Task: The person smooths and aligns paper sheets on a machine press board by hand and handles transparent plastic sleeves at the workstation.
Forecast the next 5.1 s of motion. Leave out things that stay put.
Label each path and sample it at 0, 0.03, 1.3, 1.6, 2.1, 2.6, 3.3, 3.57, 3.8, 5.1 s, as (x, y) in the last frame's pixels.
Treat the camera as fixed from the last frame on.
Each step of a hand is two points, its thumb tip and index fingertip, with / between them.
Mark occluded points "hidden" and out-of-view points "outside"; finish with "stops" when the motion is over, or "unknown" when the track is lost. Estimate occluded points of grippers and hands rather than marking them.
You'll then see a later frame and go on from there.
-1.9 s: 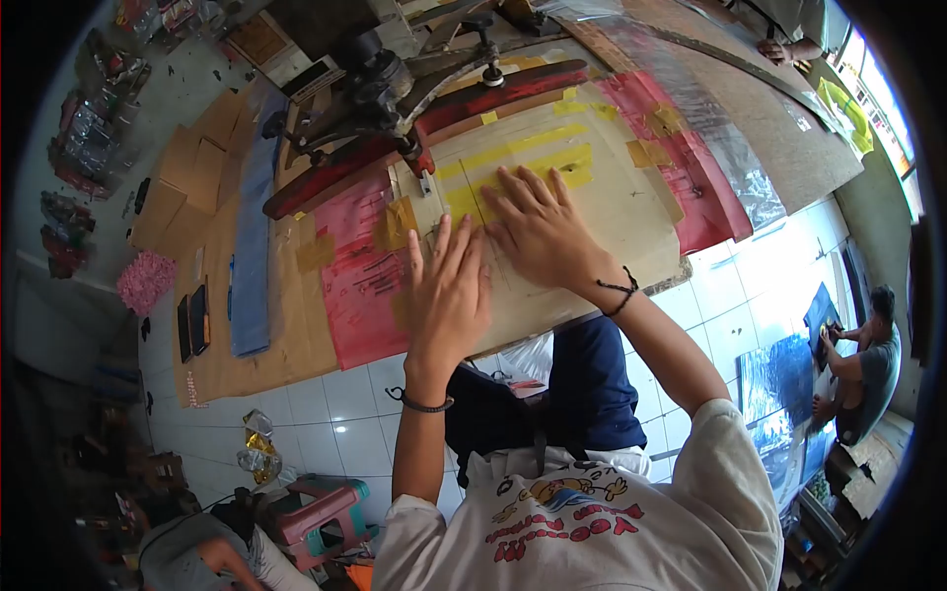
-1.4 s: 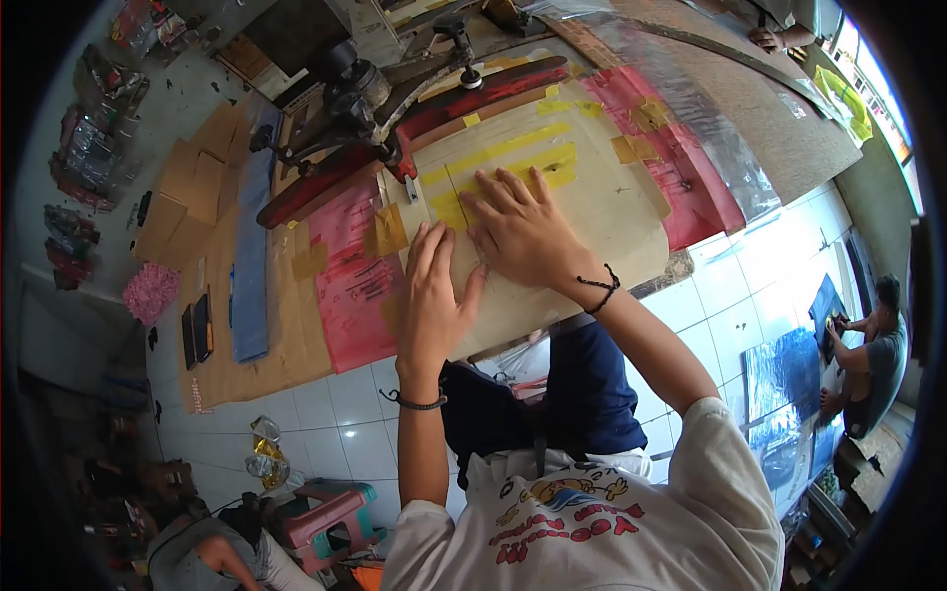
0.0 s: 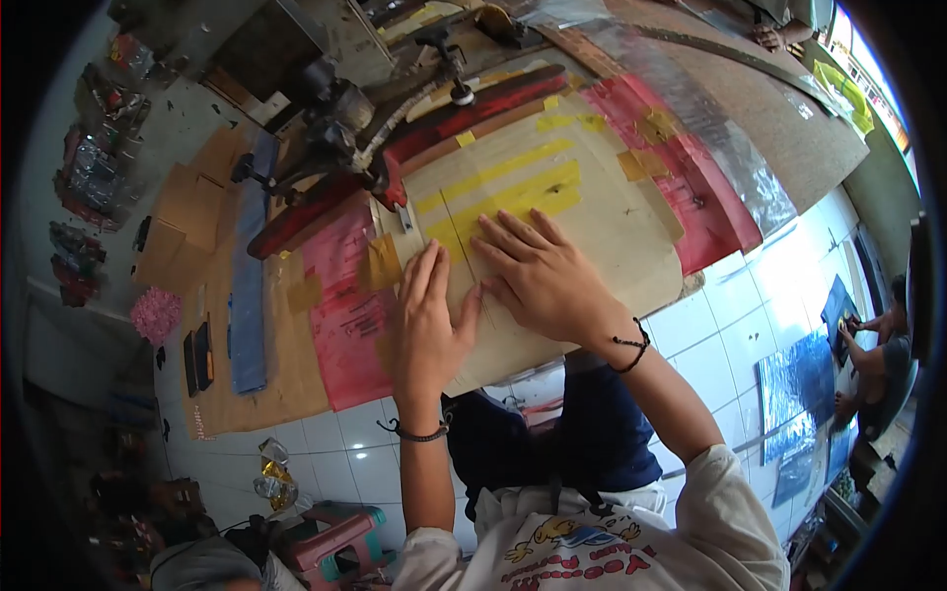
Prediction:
left hand: (474, 288)/(442, 249) (474, 288)/(442, 249) (441, 291)/(429, 249) (438, 292)/(427, 250) (444, 290)/(434, 254) (442, 289)/(431, 254) (449, 307)/(450, 287) (454, 319)/(455, 295) (463, 332)/(468, 315) unknown

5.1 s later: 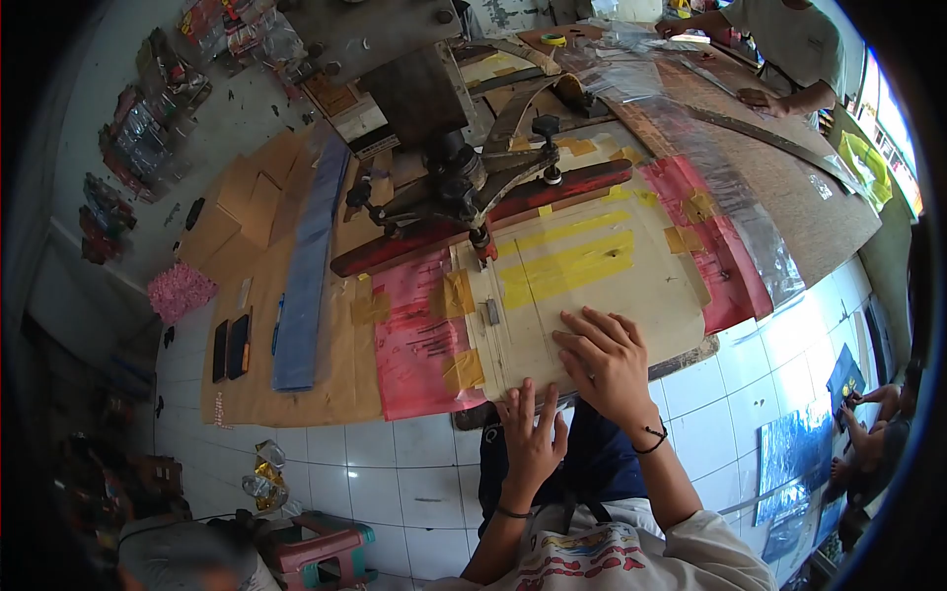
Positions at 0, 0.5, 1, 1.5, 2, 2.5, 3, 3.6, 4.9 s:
right hand: (567, 355)/(564, 338) (568, 354)/(564, 337) (567, 355)/(563, 337) (568, 357)/(565, 338) (570, 358)/(566, 338) (570, 349)/(565, 328) (534, 300)/(526, 266) (546, 302)/(540, 269) (548, 315)/(544, 279)

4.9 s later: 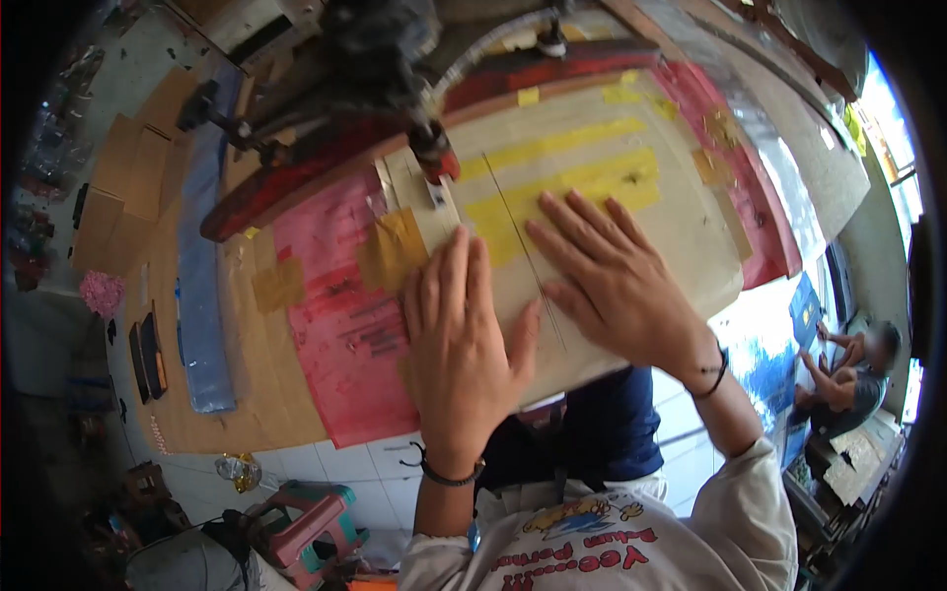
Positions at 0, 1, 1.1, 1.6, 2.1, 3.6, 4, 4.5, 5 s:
left hand: (533, 303)/(485, 242) (543, 301)/(489, 242) (543, 301)/(489, 242) (548, 301)/(487, 237) (547, 300)/(483, 233) (501, 317)/(504, 317) (555, 379)/(556, 375) (568, 425)/(554, 390) (566, 429)/(550, 394)
right hand: (555, 279)/(544, 220) (502, 212)/(485, 165) (505, 212)/(488, 164) (553, 255)/(539, 214) (559, 253)/(542, 211) (562, 256)/(544, 215) (724, 334)/(723, 318) (670, 275)/(680, 245) (678, 255)/(697, 230)

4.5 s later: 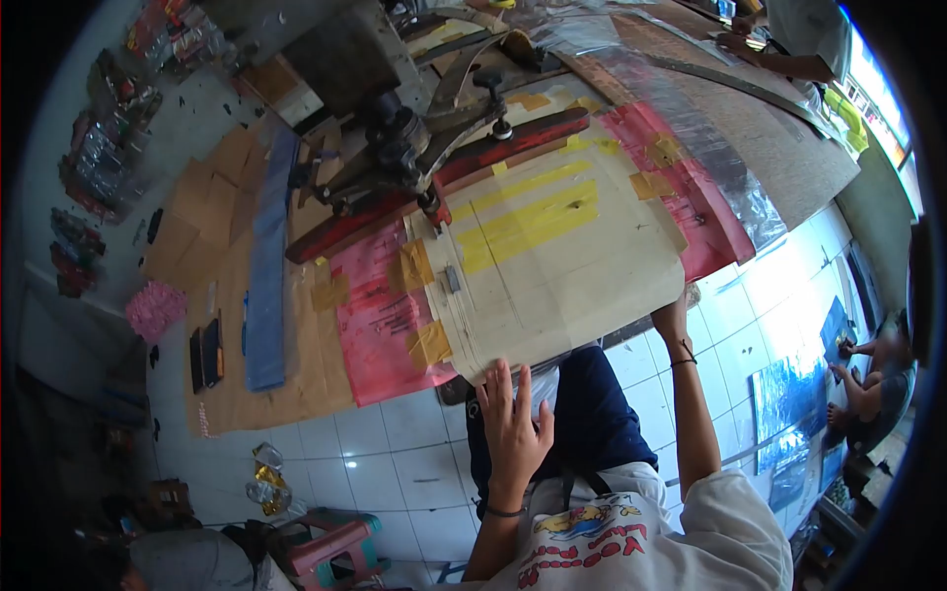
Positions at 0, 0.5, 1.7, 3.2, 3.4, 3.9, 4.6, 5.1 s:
transparent plastic sleeve: (545, 266) (545, 266) (545, 266) (544, 251) (544, 253) (542, 258) (562, 289) (560, 307)
left hand: (544, 404)/(524, 366) (542, 407)/(521, 369) (544, 405)/(525, 368) (495, 296)/(466, 262) (495, 294)/(468, 259) (489, 287)/(458, 254) (509, 299)/(486, 271) (475, 298)/(464, 265)
right hand: (649, 290)/(655, 263) (657, 272)/(673, 249) (668, 267)/(678, 246) (484, 261)/(477, 222) (485, 257)/(477, 220) unknown

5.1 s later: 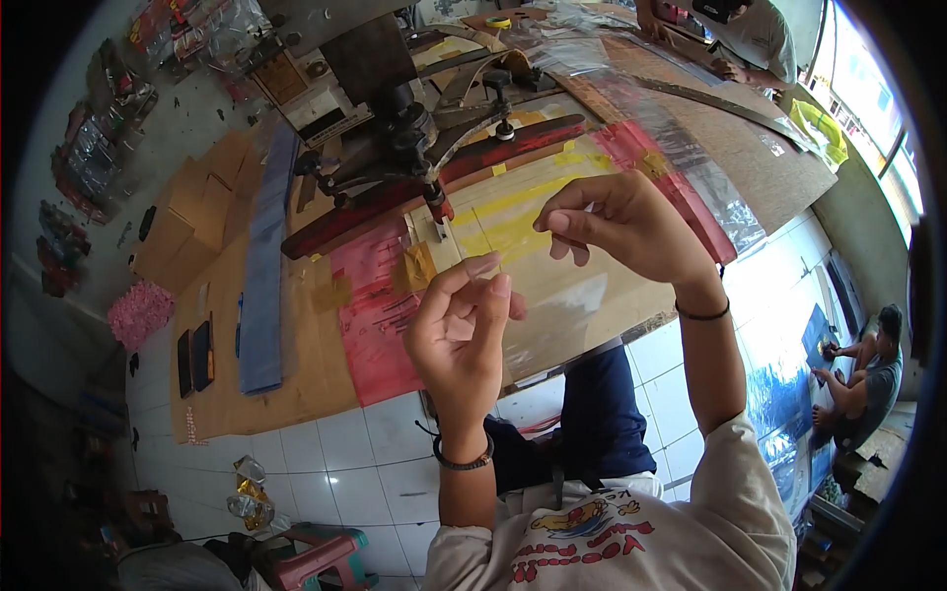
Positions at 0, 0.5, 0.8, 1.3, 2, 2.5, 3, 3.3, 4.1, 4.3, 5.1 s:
transparent plastic sleeve: (570, 295) (565, 323) (568, 327) (567, 318) (556, 278) (546, 272) stops
left hand: (501, 280)/(490, 251) (486, 299)/(442, 246) (490, 313)/(429, 243) (503, 289)/(437, 228) (557, 328)/(532, 279) (530, 283)/(500, 245) (511, 281)/(485, 247) (503, 298)/(471, 260) (504, 299)/(475, 268) (497, 301)/(489, 276) (495, 303)/(498, 289)
right hand: (551, 225)/(539, 229) (587, 273)/(557, 228) (588, 266)/(573, 227) (595, 246)/(591, 177) (536, 229)/(540, 190) (530, 269)/(513, 238) (519, 274)/(514, 240) stops

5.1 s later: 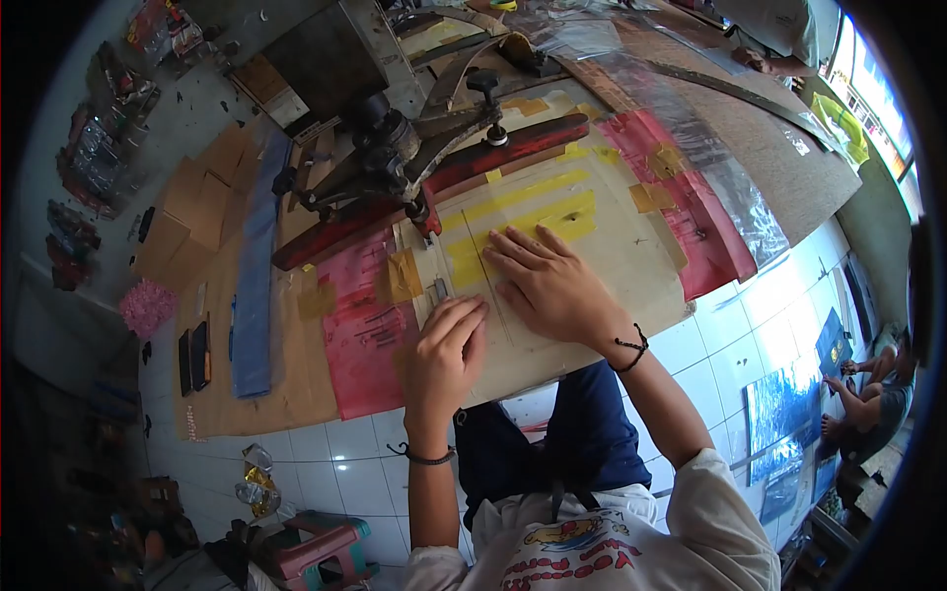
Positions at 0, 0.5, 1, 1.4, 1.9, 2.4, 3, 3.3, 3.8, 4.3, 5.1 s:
right hand: (505, 284)/(497, 250) (506, 286)/(497, 250) (508, 286)/(496, 254) (520, 310)/(510, 293) (528, 335)/(520, 314) stops

